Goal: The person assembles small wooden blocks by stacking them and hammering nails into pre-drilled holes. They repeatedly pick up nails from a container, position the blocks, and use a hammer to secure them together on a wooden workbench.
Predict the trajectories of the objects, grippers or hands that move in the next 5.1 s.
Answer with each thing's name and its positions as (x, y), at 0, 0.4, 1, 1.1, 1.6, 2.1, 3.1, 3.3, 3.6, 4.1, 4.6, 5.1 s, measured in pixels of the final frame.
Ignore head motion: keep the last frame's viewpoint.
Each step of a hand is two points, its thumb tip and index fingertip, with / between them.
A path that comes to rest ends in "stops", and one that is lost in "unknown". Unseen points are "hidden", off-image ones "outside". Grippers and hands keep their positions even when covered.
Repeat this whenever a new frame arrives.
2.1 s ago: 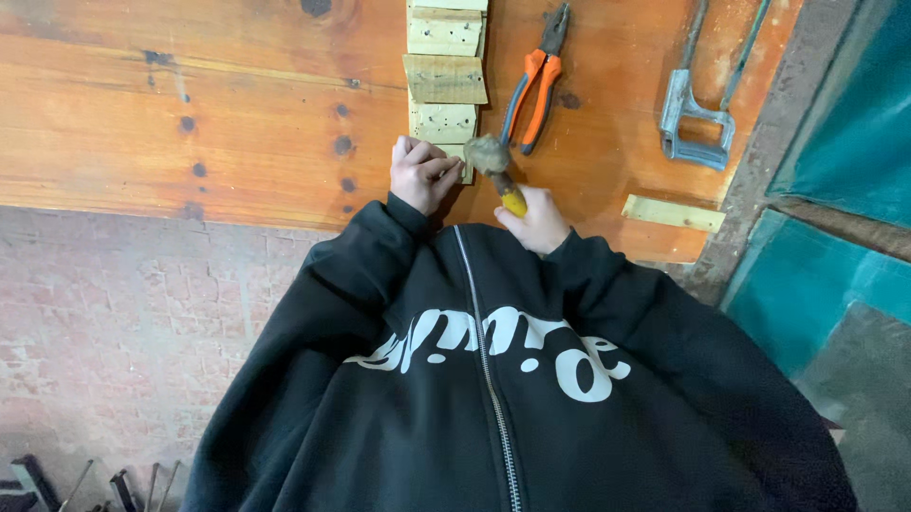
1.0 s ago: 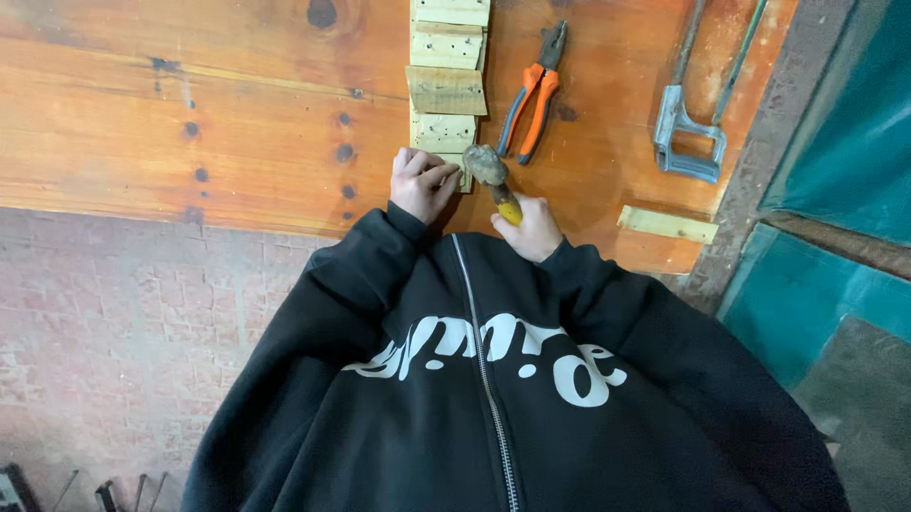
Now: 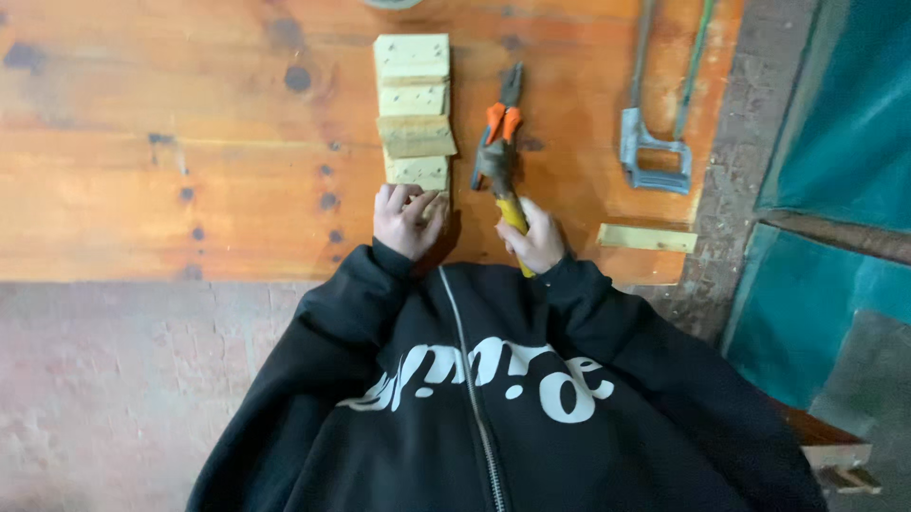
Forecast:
yellow-handled hammer: (507, 199) (553, 143) (563, 126) (560, 122) (530, 142) stops
small metal nail: hidden hidden hidden hidden hidden hidden hidden hidden hidden hidden outside (381, 62)
left hand: (441, 204)/(436, 195) (523, 191)/(531, 163) (520, 192)/(523, 166) (512, 182)/(518, 159) (347, 46)/(331, 5) (362, 27)/outside (364, 19)/outside (361, 16)/outside (366, 22)/outside (365, 26)/outside (363, 22)/outside (376, 76)/(376, 73)
right hand: (502, 222)/(504, 223) (536, 162)/(564, 133) (543, 143)/(570, 116) (533, 149)/(546, 122) (429, 57)/(427, 53) outside outside outside outside outside outside (388, 57)/(378, 40)

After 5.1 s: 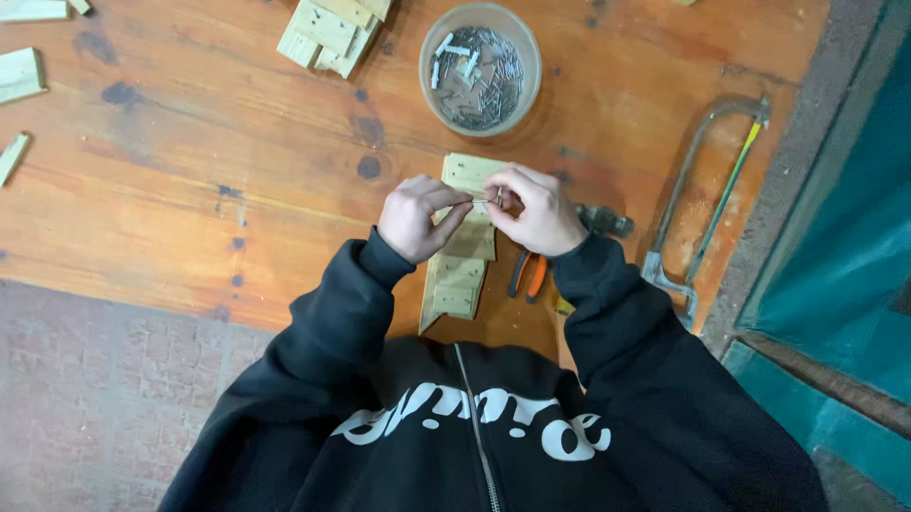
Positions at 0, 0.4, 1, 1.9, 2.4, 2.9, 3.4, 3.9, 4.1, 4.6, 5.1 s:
yellow-handled hammer: (585, 252) (585, 252) (585, 252) (585, 252) (585, 252) (585, 252) (585, 252) (585, 252) (601, 265) (599, 255) (551, 340)
small metal nail: (480, 201) (474, 290) (470, 314) (443, 315) (442, 313) (445, 313) hidden hidden hidden hidden hidden
left hand: (469, 206)/(469, 203) (470, 298)/(469, 296) (438, 320)/(431, 287) (438, 320)/(434, 284) (438, 319)/(435, 287) (444, 312)/(443, 310) (447, 310)/(444, 312) (453, 312)/(449, 311) (458, 313)/(458, 313) (456, 317)/(455, 315) (447, 312)/(445, 311)
right hand: (489, 202)/(487, 191) (478, 285)/(481, 279) (474, 316)/(475, 314) (445, 315)/(440, 315) (443, 313)/(437, 314) (449, 324)/(441, 324) (472, 317)/(473, 307) (572, 292)/(589, 283) (570, 280)/(601, 272) (583, 265)/(599, 267) (526, 332)/(530, 346)

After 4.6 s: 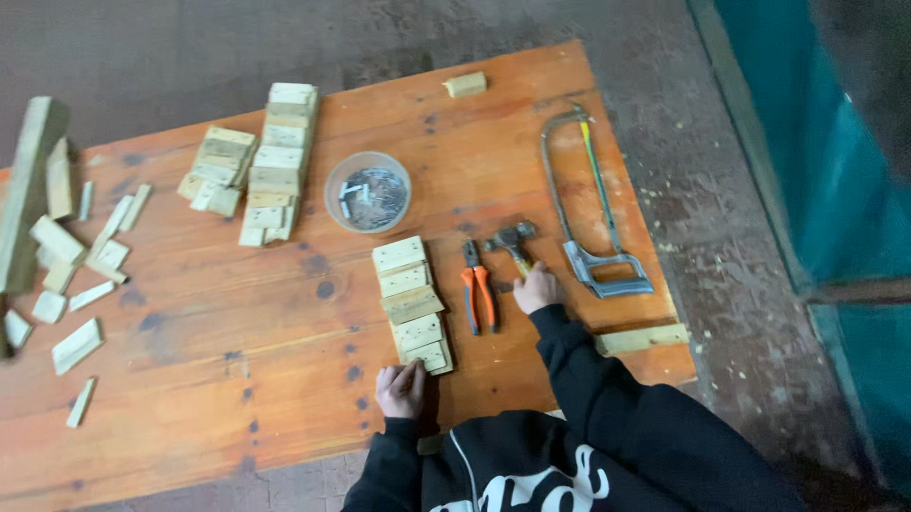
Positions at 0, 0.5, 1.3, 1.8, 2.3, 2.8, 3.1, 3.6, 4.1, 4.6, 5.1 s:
yellow-handled hammer: (522, 263) (507, 332) (448, 375) stops
right hand: (520, 280)/(536, 275) (484, 348)/(498, 361) (433, 402)/(448, 406) (439, 399)/(448, 403) (443, 397)/(450, 398) (436, 399)/(449, 404) (435, 402)/(445, 406) stops

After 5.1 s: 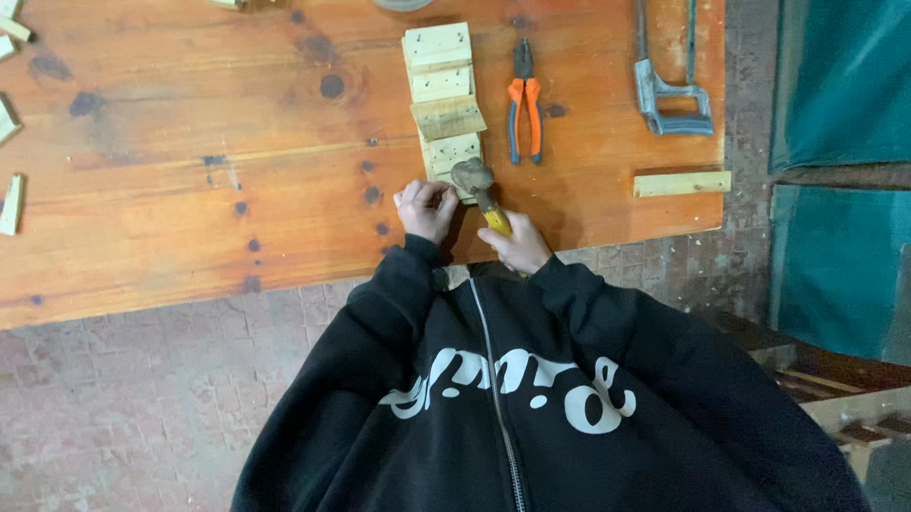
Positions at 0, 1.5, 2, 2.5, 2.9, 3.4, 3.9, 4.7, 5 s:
yellow-handled hammer: (490, 209) (562, 87) (564, 94) stops
nailed wooden block assembly: (447, 114) (447, 114) (448, 119) (409, 127) (360, 128) (327, 133) (281, 122) (329, 133) (329, 133)
left hand: (451, 190)/(448, 189) (416, 151)/(399, 140) (428, 132)/(417, 126) (385, 143)/(377, 136) (333, 144)/(325, 138) (284, 146)/(282, 138) (314, 178)/(310, 194) (688, 234)/(687, 235) (735, 205)/(741, 174)
right hand: (482, 233)/(490, 236) (538, 131)/(547, 104) (480, 136)/(482, 110) (433, 131)/(438, 116) (382, 130)/(386, 116) (340, 139)/(347, 123) (384, 192)/(383, 179) (656, 261)/(657, 251) (687, 253)/(687, 250)

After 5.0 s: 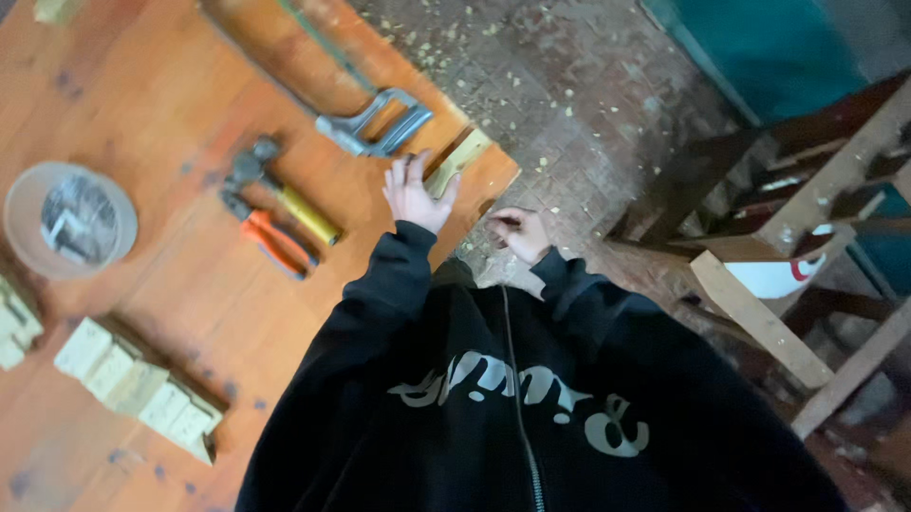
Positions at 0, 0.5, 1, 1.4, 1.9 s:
left hand: (456, 179)/(431, 156) (476, 156)/(456, 137) (457, 144)/(440, 143) (460, 153)/(438, 151) (455, 170)/(437, 166)
right hand: (490, 221)/(489, 217) (516, 133)/(516, 131) (516, 111)/(506, 98) (459, 77)/(445, 91) (409, 153)/(378, 143)

